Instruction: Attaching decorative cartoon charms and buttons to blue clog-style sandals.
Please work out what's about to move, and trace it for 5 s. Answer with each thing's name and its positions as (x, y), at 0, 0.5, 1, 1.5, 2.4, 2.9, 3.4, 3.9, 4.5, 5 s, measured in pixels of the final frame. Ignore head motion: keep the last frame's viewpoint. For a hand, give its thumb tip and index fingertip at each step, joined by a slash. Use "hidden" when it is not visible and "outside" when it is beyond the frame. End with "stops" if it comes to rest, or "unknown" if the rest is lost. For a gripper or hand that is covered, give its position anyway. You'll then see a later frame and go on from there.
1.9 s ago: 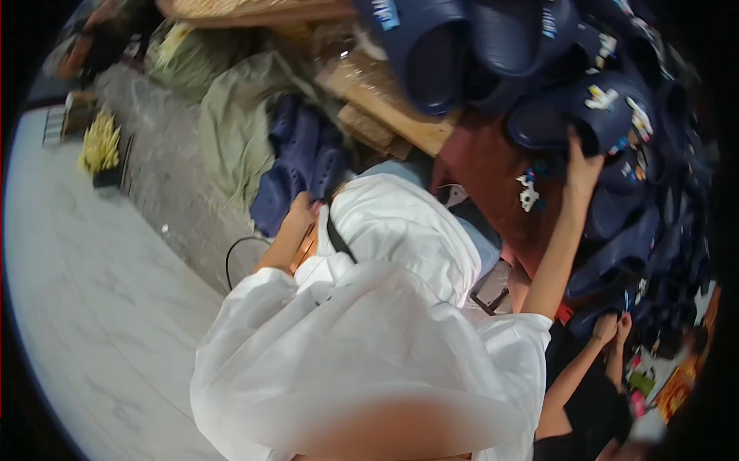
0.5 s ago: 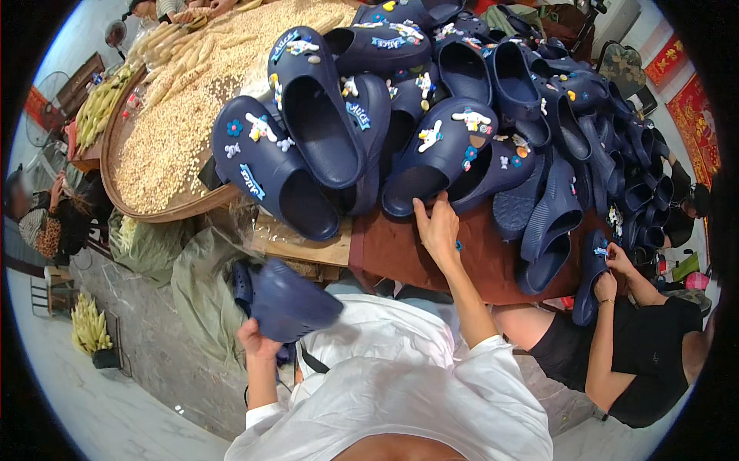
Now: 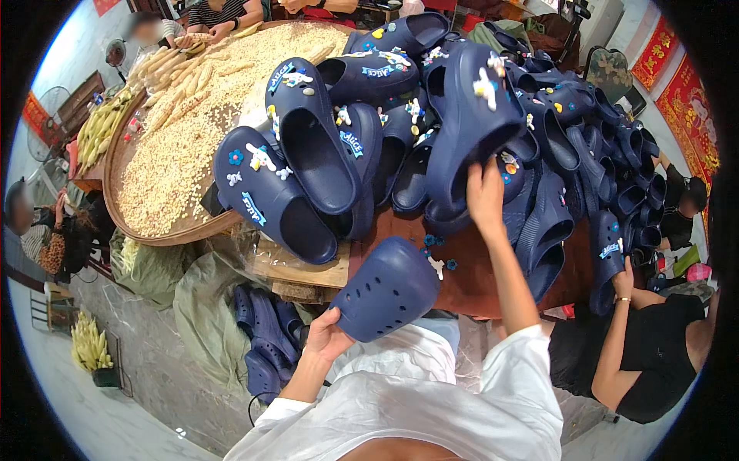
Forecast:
navy clog with cartoon charms: (473, 118) (445, 60) (447, 66) hidden hidden hidden hidden hidden hidden hidden
navy clog with holes: (385, 290) (390, 274) (382, 276) (386, 274) (382, 265) (381, 282) (380, 289) stops
white cartoon bunny charm: (435, 266) (435, 266) (435, 266) (433, 267) (419, 242) (403, 256) (401, 263) stops
left hand: (332, 311)/(355, 292) (344, 296)/(365, 281) (340, 291)/(359, 278) (366, 289)/(371, 275) (385, 262)/(397, 239) (382, 285)/(396, 258) (385, 295)/(396, 271) (384, 298)/(392, 276) (382, 311)/(389, 283) (375, 300)/(387, 275)
right hand: (475, 161)/(483, 145) (449, 69)/(464, 64) (433, 174)/(430, 168) (424, 270)/(434, 252) (425, 236)/(421, 231) (407, 245)/(409, 239) (404, 254)/(408, 248) (403, 255)/(410, 240) (401, 265)/(404, 241) (412, 258)/(417, 238)

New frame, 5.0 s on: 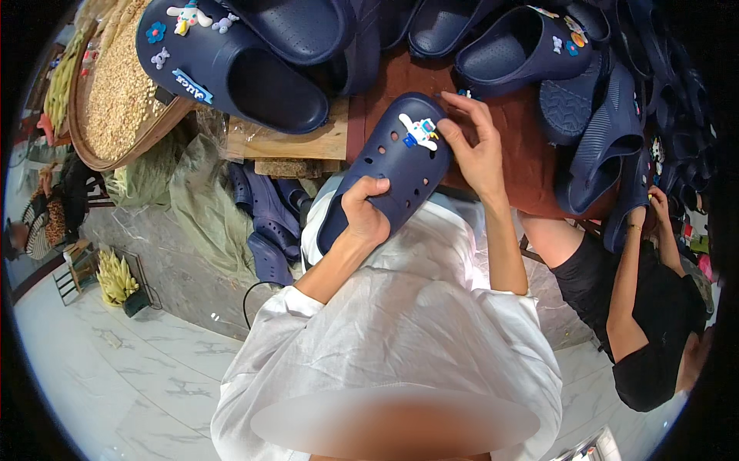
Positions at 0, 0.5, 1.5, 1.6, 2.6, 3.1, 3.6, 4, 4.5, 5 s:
blue flower charm: hidden hidden hidden hidden (453, 146) (428, 172) stops
left hand: (382, 185)/(400, 145) (395, 184)/(405, 147) (390, 177)/(398, 147) (386, 175)/(392, 146) (388, 154)/(402, 134) (375, 137)/(398, 134) (427, 180)/(420, 161) (421, 179)/(416, 161) (426, 179)/(418, 157) (394, 168)/(404, 138)
right hand: (436, 124)/(443, 97) (408, 146)/(427, 95) (446, 133)/(452, 104) (477, 127)/(477, 112) (464, 145)/(457, 137) (436, 173)/(436, 164) (437, 173)/(438, 167) (435, 174)/(437, 167) (429, 169)/(433, 161) (425, 135)/(423, 97)

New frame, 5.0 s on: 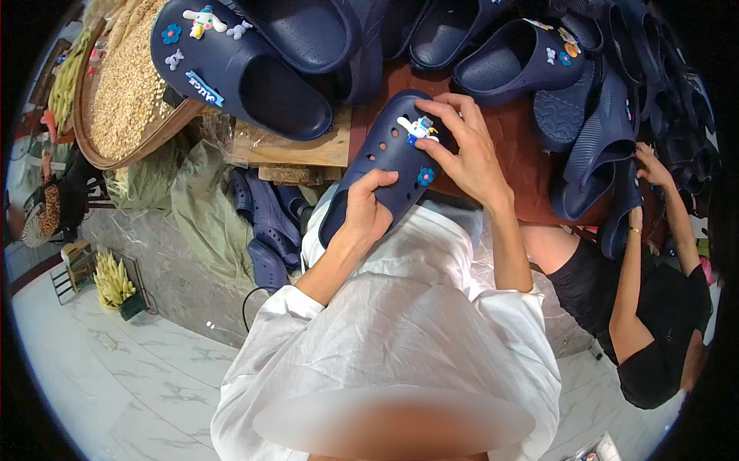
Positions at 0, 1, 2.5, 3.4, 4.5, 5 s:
small white and red charm: (462, 109) (462, 109) (421, 148) (418, 149) (423, 145) (427, 144)
left hand: (394, 173)/(404, 146) (382, 189)/(389, 152) (378, 160)/(396, 144) (383, 184)/(396, 157) (387, 171)/(394, 150) (391, 169)/(398, 147)
right hand: (424, 143)/(422, 107) (443, 137)/(439, 125) (425, 151)/(424, 143) (417, 150)/(428, 118) (418, 153)/(444, 114) (409, 136)/(435, 99)

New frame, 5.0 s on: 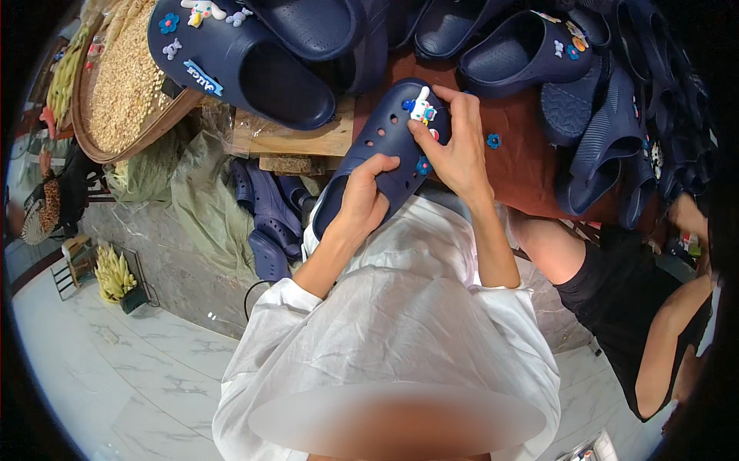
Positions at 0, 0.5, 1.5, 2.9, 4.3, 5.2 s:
navy clog with holes: (383, 156) (384, 156) (385, 156) (383, 171) (388, 145) (386, 148)
white cartoon bunny charm: (420, 107) (423, 107) (422, 109) (434, 139) (422, 95) (432, 99)
blue flower charm: (424, 166) (426, 165) (424, 165) (427, 191) (430, 151) (429, 154)
blue flower charm: hidden hidden hidden (407, 140) (393, 106) (402, 104)
blue flower charm: (493, 141) (493, 141) (493, 141) (493, 141) (416, 177) (412, 171)
left hand: (396, 160)/(403, 138) (398, 159)/(403, 139) (376, 144)/(385, 132) (392, 174)/(400, 149) (400, 172)/(404, 149) (414, 175)/(404, 158)
right hand: (414, 127)/(441, 90) (416, 121)/(437, 88) (465, 117)/(472, 109) (420, 136)/(427, 114) (425, 178)/(423, 167) (423, 175)/(420, 168)

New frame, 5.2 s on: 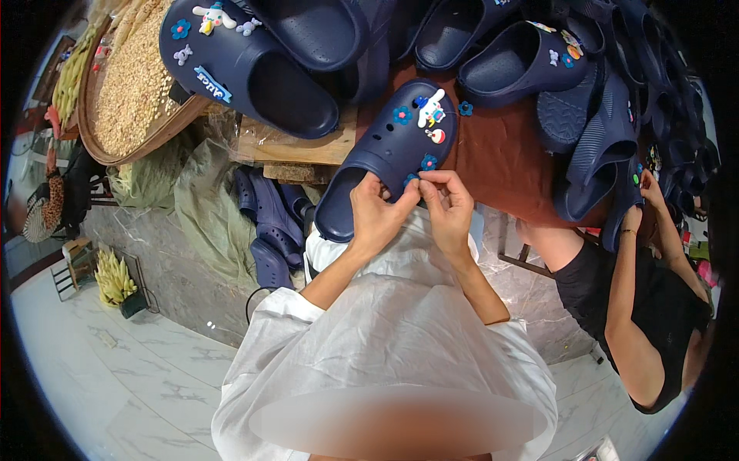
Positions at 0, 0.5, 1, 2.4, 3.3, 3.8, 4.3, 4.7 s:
white cartoon bunny charm: (431, 109) (426, 104) (427, 103) (448, 124) (436, 135) (422, 143) stops
small white and red charm: (435, 135) (432, 131) (433, 130) hidden (437, 158) (423, 168) stops
blue flower charm: (428, 163) (427, 159) (428, 157) hidden (426, 182) (412, 189) stops
blue flower charm: (402, 114) (398, 111) (399, 110) (419, 133) (406, 140) (389, 148) stops
blue flower charm: (412, 180) (412, 173) (415, 175) (415, 200) (408, 199) (394, 206) stops
blue flower charm: (465, 108) (465, 108) hidden (397, 152) (378, 160) (364, 165) stops
left hand: (414, 183)/(404, 167) (416, 173)/(403, 152) (376, 146)/(388, 137) (366, 162)/(386, 152) (373, 156)/(379, 151) (356, 162)/(362, 158) (363, 162)/(372, 155) (365, 164)/(375, 157)
right hand: (422, 183)/(420, 176) (468, 149)/(471, 140) (464, 127)/(469, 120) (404, 162)/(410, 154) (451, 156)/(450, 145) (448, 108)/(449, 89) (447, 106)/(451, 98) (458, 115)/(460, 106)

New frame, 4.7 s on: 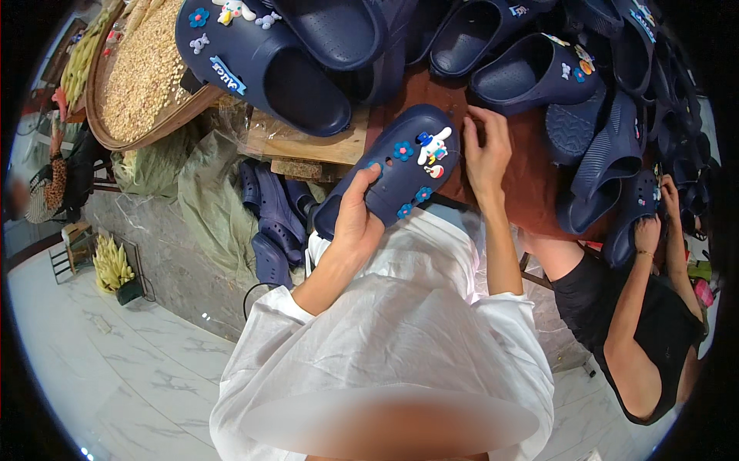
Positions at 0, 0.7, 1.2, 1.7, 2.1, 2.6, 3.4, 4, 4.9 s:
navy clog with holes: (390, 171) (386, 174) (388, 173) (387, 175) (388, 178) (389, 179) (411, 154) (445, 150) (563, 60)
white cartoon bunny charm: (434, 146) (442, 160) (448, 170) hidden hidden hidden (440, 131) (463, 115) hidden
small white and red charm: (434, 171) hidden hidden hidden hidden hidden (444, 159) (467, 152) hidden
blue flower charm: (424, 194) (426, 199) (428, 203) hidden hidden hidden (435, 185) (455, 181) hidden
blue flower charm: (403, 151) (416, 159) (426, 166) (428, 161) (433, 156) (424, 148) (409, 135) (427, 120) hidden
blue flower charm: (404, 211) (409, 214) (408, 215) (409, 215) (412, 216) (413, 215) (414, 199) (430, 199) hidden
blue flower charm: (374, 167) (392, 175) (390, 175) (392, 176) (399, 171) (391, 169) (379, 152) (397, 135) hidden
left hand: (374, 164)/(384, 158) (404, 175)/(401, 163) (411, 173)/(403, 163) (410, 172)/(403, 164) (392, 169)/(403, 166) (398, 170)/(400, 159) (394, 147)/(402, 139) (415, 130)/(431, 128) (403, 155)/(407, 136)
right hand: (469, 121)/(471, 112) (416, 182)/(409, 167) (450, 180)/(446, 173) (424, 180)/(422, 167) (421, 175)/(419, 158) (415, 169)/(413, 161) (451, 183)/(469, 163) (394, 225)/(438, 176) (574, 71)/(550, 65)

